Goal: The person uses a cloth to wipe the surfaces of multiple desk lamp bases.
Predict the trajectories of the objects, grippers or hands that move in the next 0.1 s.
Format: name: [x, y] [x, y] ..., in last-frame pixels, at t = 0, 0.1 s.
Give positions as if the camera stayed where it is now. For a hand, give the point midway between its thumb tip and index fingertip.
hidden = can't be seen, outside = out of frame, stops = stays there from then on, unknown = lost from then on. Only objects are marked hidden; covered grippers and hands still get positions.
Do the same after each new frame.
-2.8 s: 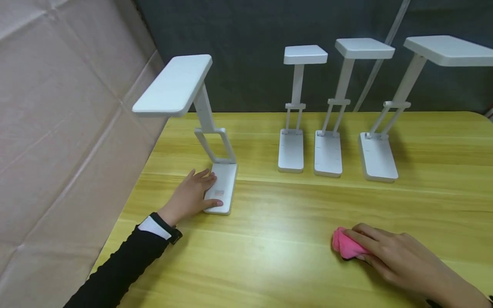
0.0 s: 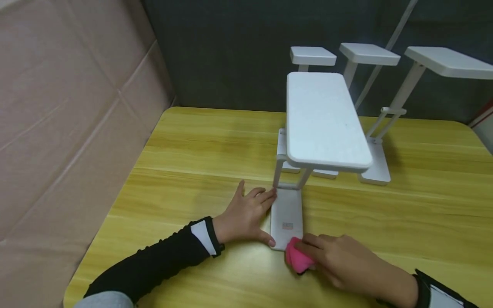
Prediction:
pink cloth: [298, 256] [299, 272]

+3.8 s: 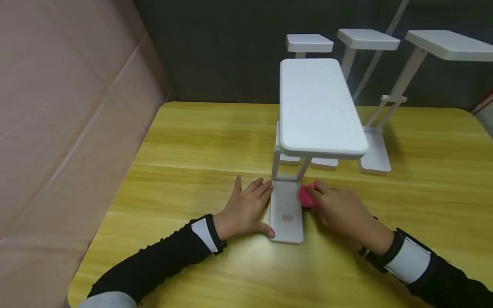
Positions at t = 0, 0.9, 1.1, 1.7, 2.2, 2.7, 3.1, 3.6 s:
pink cloth: [307, 197] [309, 270] [273, 263] [289, 259] [303, 261] [281, 257] [299, 258] [317, 191]
right hand: [314, 200] [306, 269] [279, 267] [297, 265] [312, 266] [290, 273] [315, 272] [326, 199]

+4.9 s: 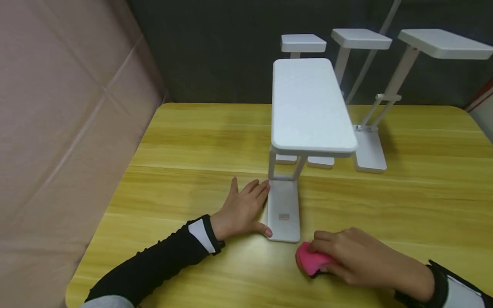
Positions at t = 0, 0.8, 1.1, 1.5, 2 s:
pink cloth: [312, 259] [306, 196] [309, 221] [321, 255] [337, 243]
right hand: [315, 258] [312, 202] [314, 227] [325, 260] [342, 250]

